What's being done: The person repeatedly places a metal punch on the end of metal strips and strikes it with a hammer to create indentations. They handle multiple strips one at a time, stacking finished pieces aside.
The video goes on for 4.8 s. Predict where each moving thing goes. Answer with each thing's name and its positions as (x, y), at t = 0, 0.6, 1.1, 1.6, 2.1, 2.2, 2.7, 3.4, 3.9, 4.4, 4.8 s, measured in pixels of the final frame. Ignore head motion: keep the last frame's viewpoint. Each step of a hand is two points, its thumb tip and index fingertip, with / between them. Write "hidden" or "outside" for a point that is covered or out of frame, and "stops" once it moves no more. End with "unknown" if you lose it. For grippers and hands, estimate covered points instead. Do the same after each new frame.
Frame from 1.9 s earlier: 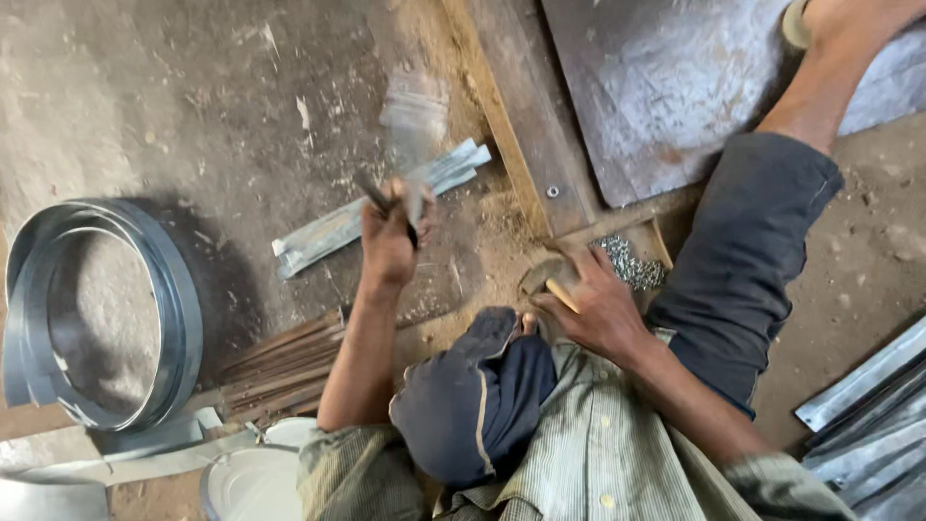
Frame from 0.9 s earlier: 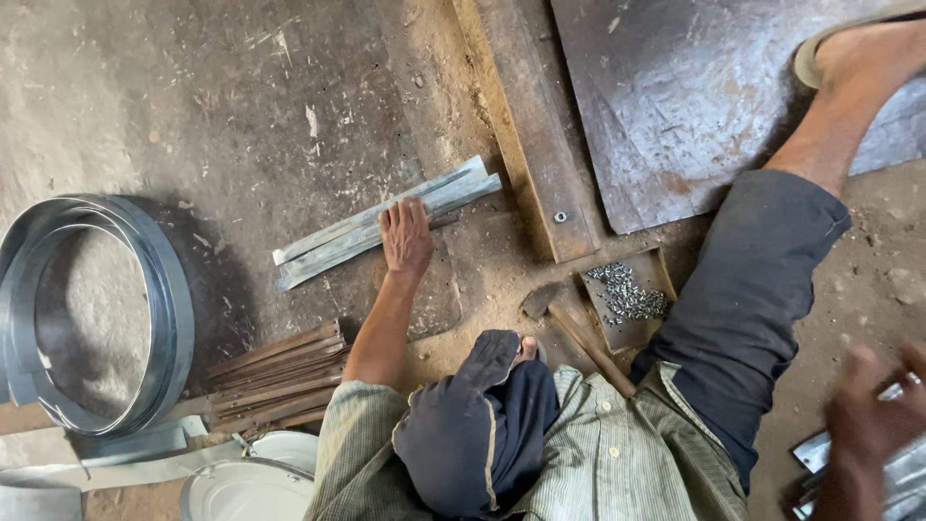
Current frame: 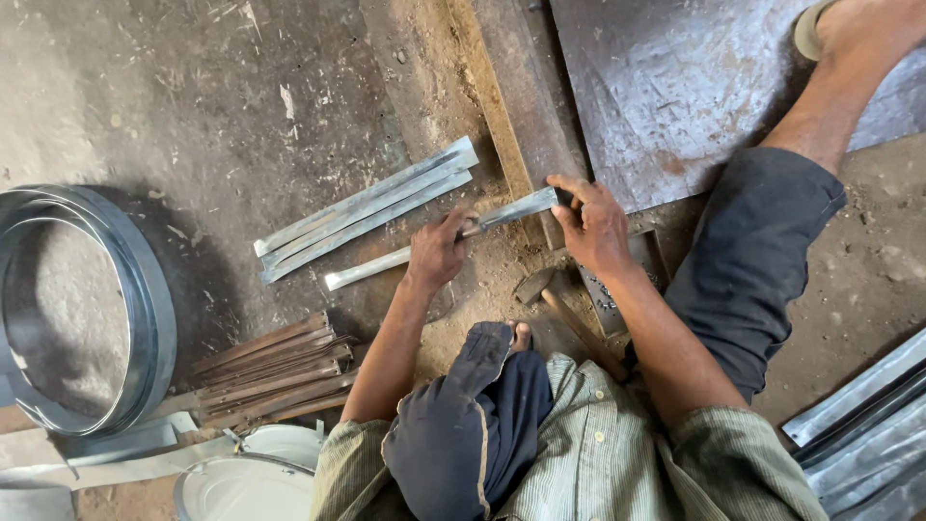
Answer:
hammer with wooden handle: (564, 314) (564, 314) (564, 314) (556, 305) (844, 362) (766, 291) (615, 228) (610, 268) (560, 307) (564, 314) (564, 314)
dark steel punch: (451, 232) (452, 213) (518, 186) (518, 188) (550, 187) (551, 185) (544, 184) (533, 185) (411, 219) (283, 243) (409, 269)
folded galvanized metal strip: (441, 240) (443, 243) (444, 240) (441, 240) (430, 240) (428, 238) (429, 235) (433, 238) (440, 235) (262, 209) (426, 243)
left hand: (462, 235)/(474, 213) (479, 206)/(483, 210) (542, 193)/(532, 181) (543, 194)/(535, 184) (552, 200)/(548, 179) (552, 198)/(549, 179) (551, 193)/(549, 176) (541, 193)/(537, 178) (418, 213)/(419, 203) (293, 221)/(306, 221) (398, 246)/(409, 238)
right hand: (560, 212)/(558, 181) (555, 205)/(552, 184) (564, 211)/(565, 179) (566, 335)/(578, 342) (719, 332)/(699, 310) (650, 304)/(665, 297) (644, 268)/(663, 285) (607, 308)/(606, 331) (562, 339)/(576, 341) (579, 255)/(586, 231) (554, 216)/(557, 190)

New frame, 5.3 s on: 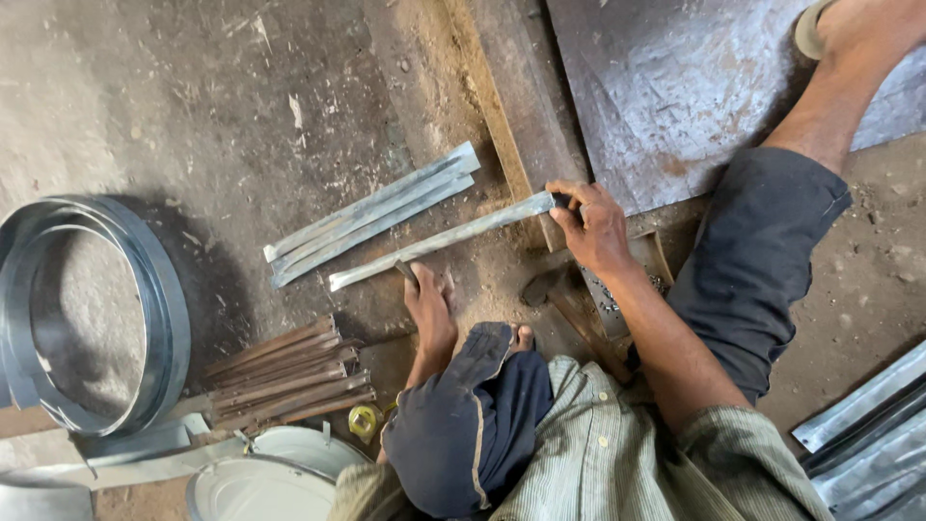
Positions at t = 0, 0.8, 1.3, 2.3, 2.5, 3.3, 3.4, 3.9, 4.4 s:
hammer with wooden handle: (570, 311) (570, 311) (570, 311) (745, 280) (620, 220) (627, 279) (616, 285) (565, 314) (562, 314)
dark steel punch: (411, 276) (520, 190) (533, 197) (549, 189) (554, 183) (543, 187) (535, 204) (565, 195) (430, 222)
left hand: (417, 262)/(429, 269) (536, 198)/(533, 190) (541, 204)/(543, 188) (548, 196)/(551, 176) (547, 194)/(555, 178) (546, 202)/(547, 188) (546, 211)/(555, 200) (553, 207)/(557, 191) (437, 223)/(435, 207)
right hand: (553, 213)/(553, 188) (561, 217)/(560, 191) (579, 272)/(592, 267) (695, 296)/(682, 303) (637, 263)/(684, 293) (631, 310)/(629, 341) (622, 317)/(621, 347) (564, 346)/(582, 355) (568, 350)/(586, 355)

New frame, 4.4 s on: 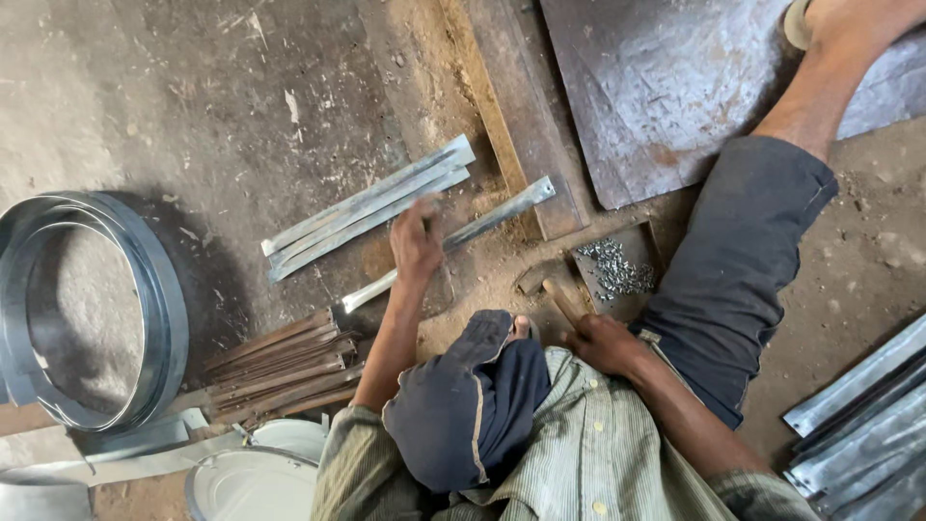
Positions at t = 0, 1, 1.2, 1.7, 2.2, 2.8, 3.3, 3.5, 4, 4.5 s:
dark steel punch: (428, 210) (388, 207) (387, 217) (363, 227) (336, 235) (424, 229) (406, 233) (452, 200) (515, 181) (523, 187)
folded galvanized metal strip: (449, 243) (859, 421) (857, 426) hidden hidden hidden hidden hidden hidden hidden
folded galvanized metal strip: hidden hidden hidden (369, 214) (370, 224) (440, 242) stops
left hand: (436, 211)/(433, 195) (396, 201)/(388, 176) (400, 215)/(391, 187) (395, 209)/(381, 185) (375, 197)/(370, 186) (437, 231)/(428, 213) (425, 217)/(432, 227) (466, 202)/(466, 196) (534, 189)/(525, 176) (538, 186)/(534, 174)
right hand: (568, 338)/(586, 343) outside outside (592, 228)/(600, 208) (576, 227)/(580, 210) (552, 212)/(555, 175) (550, 202)/(549, 179) (556, 201)/(552, 179) (554, 202)/(556, 178) (567, 220)/(571, 193)

